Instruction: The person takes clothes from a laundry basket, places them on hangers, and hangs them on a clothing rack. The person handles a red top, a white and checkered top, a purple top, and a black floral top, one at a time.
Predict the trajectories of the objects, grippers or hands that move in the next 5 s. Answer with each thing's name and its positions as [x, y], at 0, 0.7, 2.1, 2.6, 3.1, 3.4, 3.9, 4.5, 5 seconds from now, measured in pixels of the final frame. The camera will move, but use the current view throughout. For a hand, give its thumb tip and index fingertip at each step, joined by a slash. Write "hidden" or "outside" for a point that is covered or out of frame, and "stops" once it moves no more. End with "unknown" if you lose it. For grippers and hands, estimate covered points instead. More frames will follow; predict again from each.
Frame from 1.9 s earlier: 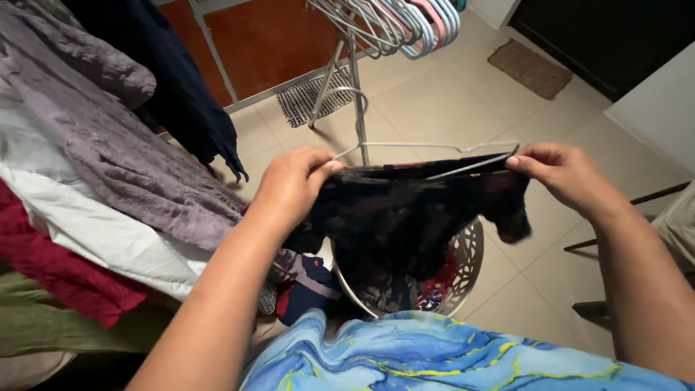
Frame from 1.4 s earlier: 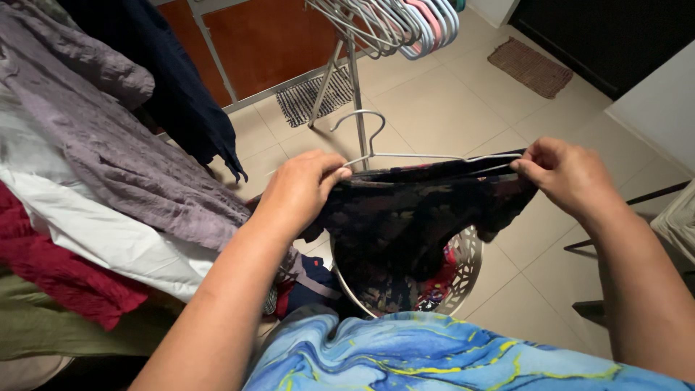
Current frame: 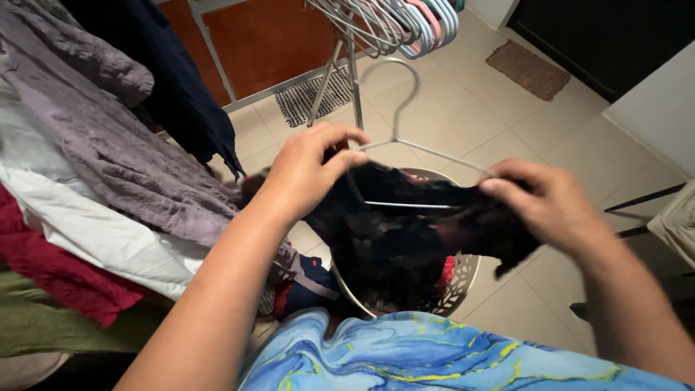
black floral top: [396, 241] [421, 229] [434, 187] [491, 181] [353, 105] [272, 170] [289, 218] [269, 229] [274, 177]
grey wire hanger: [394, 143] [472, 129] [494, 144] [555, 141] [420, 109] [314, 83] [263, 72] [243, 71] [258, 22]
left hand: [359, 162]/[354, 141] [342, 150]/[329, 119] [365, 220]/[350, 179] [338, 220]/[332, 219] [200, 61]/[128, 20] [194, 157]/[164, 104] [65, 199]/outside [84, 210]/[29, 189] [79, 202]/outside
right hand: [488, 184]/[486, 182] [553, 186]/[547, 182] [640, 142]/[628, 135] [668, 160]/[665, 151] [533, 79]/[524, 74] [371, 137]/[362, 124] [328, 159]/[321, 155] [311, 158]/[304, 153] [308, 82]/[300, 74]

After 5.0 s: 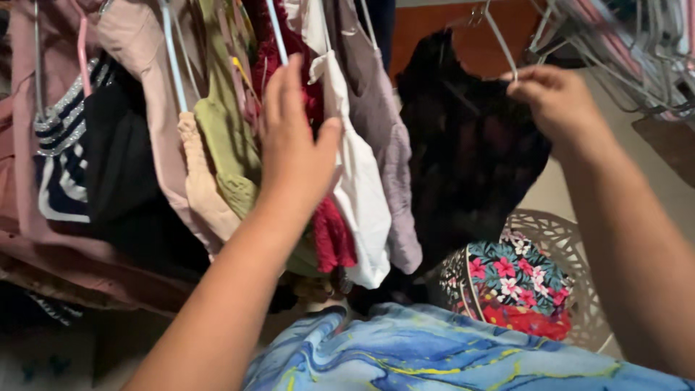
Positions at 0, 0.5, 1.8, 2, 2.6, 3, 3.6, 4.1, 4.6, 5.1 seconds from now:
black floral top: [462, 157] [437, 92] [396, 137] stops
grey wire hanger: [491, 27] outside hidden hidden hidden hidden hidden hidden hidden hidden
teal and pink tropical floral garment: [513, 277] [513, 277] [513, 277] [513, 277] [513, 277] [513, 277] [513, 277] [513, 277] [513, 277] [561, 200]
purple textured top: [386, 152] [386, 152] [386, 152] [386, 152] [379, 153] [345, 127] stops
left hand: [329, 124]/[292, 60] [392, 100]/[373, 38] [384, 109]/[367, 50] [378, 101]/[370, 52] [319, 133]/[323, 76] [375, 126]/[393, 82] [463, 232]/[475, 220] [505, 245]/[506, 231] [496, 239]/[495, 227] [477, 250]/[477, 238]
right hand: [510, 88]/[503, 80] outside outside [416, 66]/[408, 57] [408, 145]/[398, 112] [415, 182]/[425, 150] [468, 313]/[469, 307] [500, 289]/[501, 291] [519, 267]/[514, 273] [505, 272]/[513, 270]

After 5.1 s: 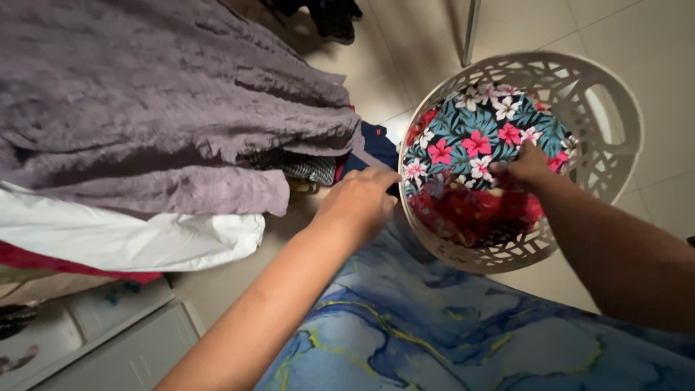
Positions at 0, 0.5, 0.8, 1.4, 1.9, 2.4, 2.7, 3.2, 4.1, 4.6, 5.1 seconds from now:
teal and pink tropical floral garment: [483, 136] [481, 156] [477, 257] [409, 245] outside [495, 275] [501, 267] [626, 302] [406, 384] [444, 337] [444, 369]
left hand: [392, 200]/[399, 176] [392, 206]/[397, 152] [411, 225]/[431, 177] [354, 101]/[373, 103] [492, 248]/[491, 140] [353, 36]/[378, 48] [304, 42]/[324, 47] [484, 234]/[475, 134] [454, 188]/[482, 157] [426, 138]/[444, 106] [435, 175]/[441, 130]
right hand: [493, 165]/[507, 159] [433, 207]/[431, 208] [416, 262]/[387, 255] [465, 220]/[439, 206] outside/[603, 127] outside outside outside [506, 175]/[484, 180] [575, 158]/[558, 173] [555, 192]/[525, 174]

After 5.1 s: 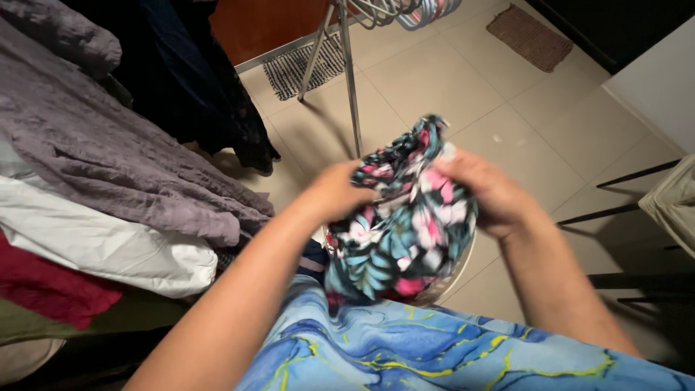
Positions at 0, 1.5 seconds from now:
teal and pink tropical floral garment: [402, 223] [325, 209]
left hand: [371, 194]/[368, 167] [279, 216]/[266, 205]
right hand: [438, 168]/[422, 169] [381, 182]/[358, 184]

